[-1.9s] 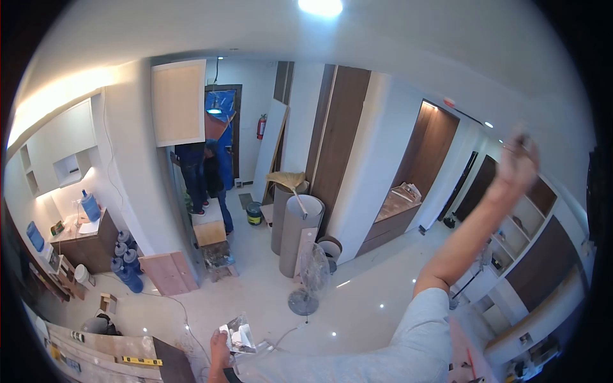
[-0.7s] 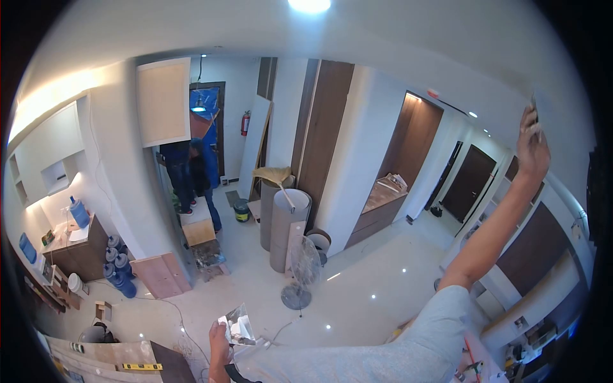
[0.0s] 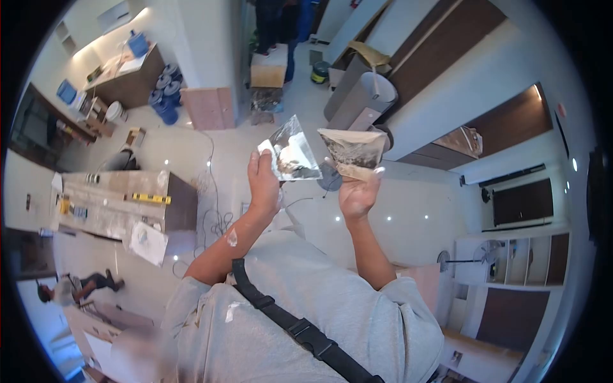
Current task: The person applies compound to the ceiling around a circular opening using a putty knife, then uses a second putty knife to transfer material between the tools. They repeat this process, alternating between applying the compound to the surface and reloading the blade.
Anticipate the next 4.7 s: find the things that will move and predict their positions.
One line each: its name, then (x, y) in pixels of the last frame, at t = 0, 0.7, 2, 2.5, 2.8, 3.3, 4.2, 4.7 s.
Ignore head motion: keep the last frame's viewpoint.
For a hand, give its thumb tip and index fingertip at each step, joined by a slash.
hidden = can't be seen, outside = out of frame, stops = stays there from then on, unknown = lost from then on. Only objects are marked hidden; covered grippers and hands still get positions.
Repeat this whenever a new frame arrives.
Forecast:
wide metal putty knife with smeared blade: (352, 152) (331, 166) hidden hidden hidden hidden hidden hidden
metal putty knife with lump of white compound: (291, 153) (299, 180) (222, 183) (218, 196) hidden hidden (228, 189) (217, 202)
left hand: (269, 151)/(274, 146) (278, 164)/(285, 163) (205, 183)/(218, 181) (199, 192)/(210, 188) (206, 184)/(217, 181) (206, 185)/(216, 181) (207, 186)/(219, 183) (208, 191)/(219, 187)
right hand: (376, 171)/(366, 143) (342, 146)/(328, 153) unknown

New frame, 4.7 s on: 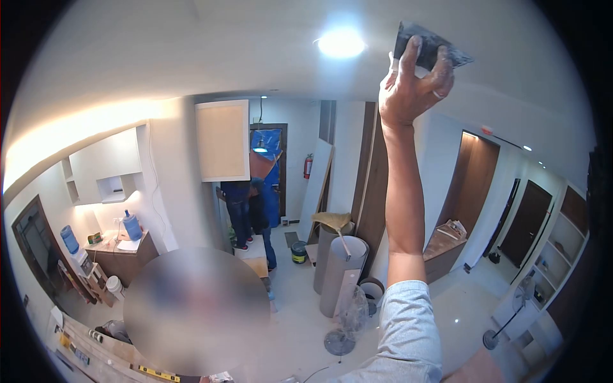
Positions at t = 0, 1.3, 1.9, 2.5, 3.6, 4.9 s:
wide metal putty knife with smeared blade: (429, 48) (507, 100) (376, 142) (280, 326) (259, 363) (250, 347)
metal putty knife with lump of white compound: (220, 377) (229, 371) (224, 370) (245, 342) (246, 362) (223, 359)
left hand: (212, 370)/(221, 367) (216, 362)/(223, 360) (211, 369)/(217, 366) (229, 346)/(233, 342) (240, 349)/(240, 351) (209, 364)/(210, 359)
right hand: (395, 57)/(410, 40) (490, 100)/(509, 95) (370, 154)/(373, 147) (299, 328)/(285, 320) (258, 353)/(256, 356) (263, 347)/(253, 349)

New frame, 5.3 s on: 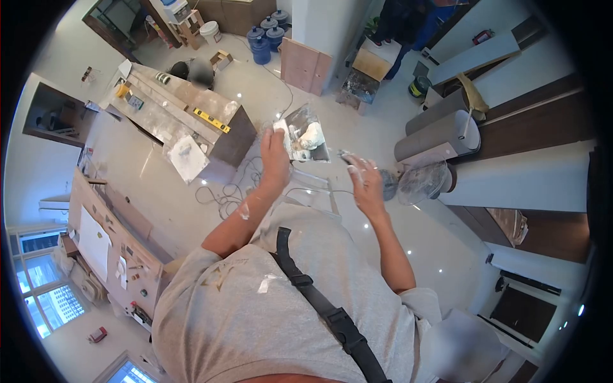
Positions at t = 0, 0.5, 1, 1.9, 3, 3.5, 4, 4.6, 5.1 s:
wide metal putty knife with smeared blade: (347, 158) (338, 158) (369, 145) hidden hidden hidden hidden hidden hidden
metal putty knife with lump of white compound: (303, 136) (312, 148) (304, 150) (280, 145) (283, 156) (281, 163) (275, 166) stops
left hand: (281, 131)/(283, 125) (311, 131)/(306, 125) (293, 134)/(300, 131) (271, 136)/(282, 138) (271, 147)/(282, 146) (270, 151)/(283, 151) (265, 158)/(275, 156) (268, 155)/(279, 153) (264, 159)/(275, 157)
right hand: (351, 168)/(348, 156) (348, 191)/(334, 178) (391, 150)/(375, 140) unknown

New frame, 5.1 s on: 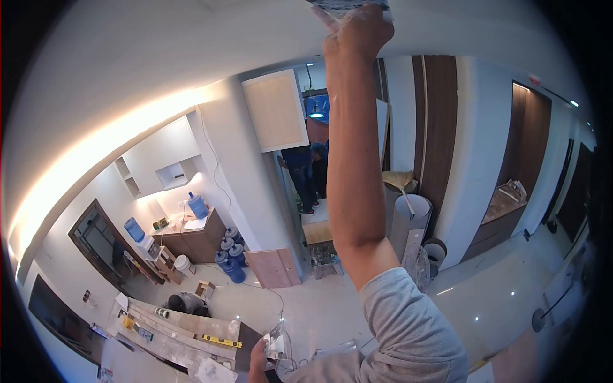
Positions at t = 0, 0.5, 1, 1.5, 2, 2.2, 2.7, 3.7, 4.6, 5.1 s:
wide metal putty knife with smeared blade: (349, 6) (355, 18) (366, 9) (364, 14) (366, 3) (325, 2) (309, 15) (284, 21) (281, 37) (251, 11)
right hand: outside (372, 10)/(367, 6) outside (353, 30)/(358, 20) outside/(363, 0) outside (313, 13)/(304, 13) (298, 20)/(291, 15) (272, 31)/(277, 24) outside

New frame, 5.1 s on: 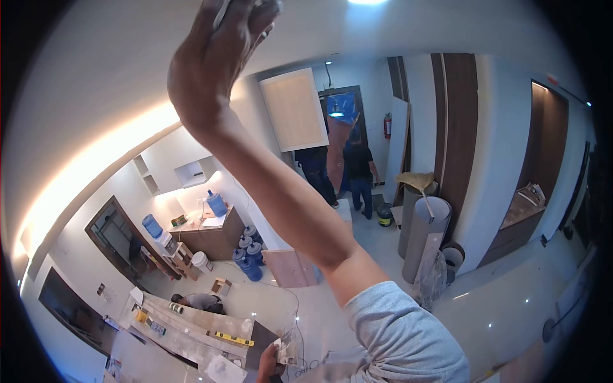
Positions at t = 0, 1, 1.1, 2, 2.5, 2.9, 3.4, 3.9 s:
wide metal putty knife with smeared blade: (247, 10) (327, 17) (329, 10) (253, 17) (254, 47) (320, 12) (179, 71) (341, 296)
left hand: (275, 347)/(282, 345) (274, 348)/(278, 345) (273, 350)/(276, 345) (268, 349)/(273, 346) (267, 351)/(273, 347) (268, 348)/(272, 343) (265, 349)/(273, 344) (277, 337)/(283, 332)
right hand: outside (313, 19)/(309, 22) (321, 14)/(317, 15) (222, 16)/outside (230, 56)/(253, 31) (300, 13)/(321, 3) (178, 89)/(185, 65) (359, 289)/(341, 287)

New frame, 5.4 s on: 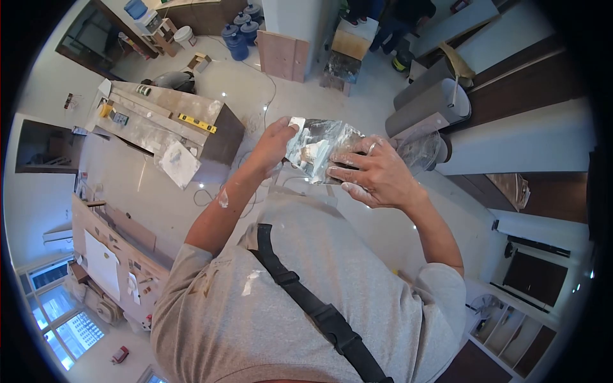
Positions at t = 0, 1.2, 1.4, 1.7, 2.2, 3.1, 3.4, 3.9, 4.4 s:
metal putty knife with lump of white compound: (306, 144) (260, 141) (259, 143) (257, 147) (259, 153) (247, 158) (250, 154) (232, 168) (234, 172)
left hand: (297, 128)/(304, 125) (244, 138)/(253, 136) (242, 139)/(251, 136) (242, 142)/(250, 137) (244, 147)/(254, 143) (230, 151)/(238, 144) (233, 149)/(240, 142) (216, 161)/(223, 156) (218, 161)/(226, 156)

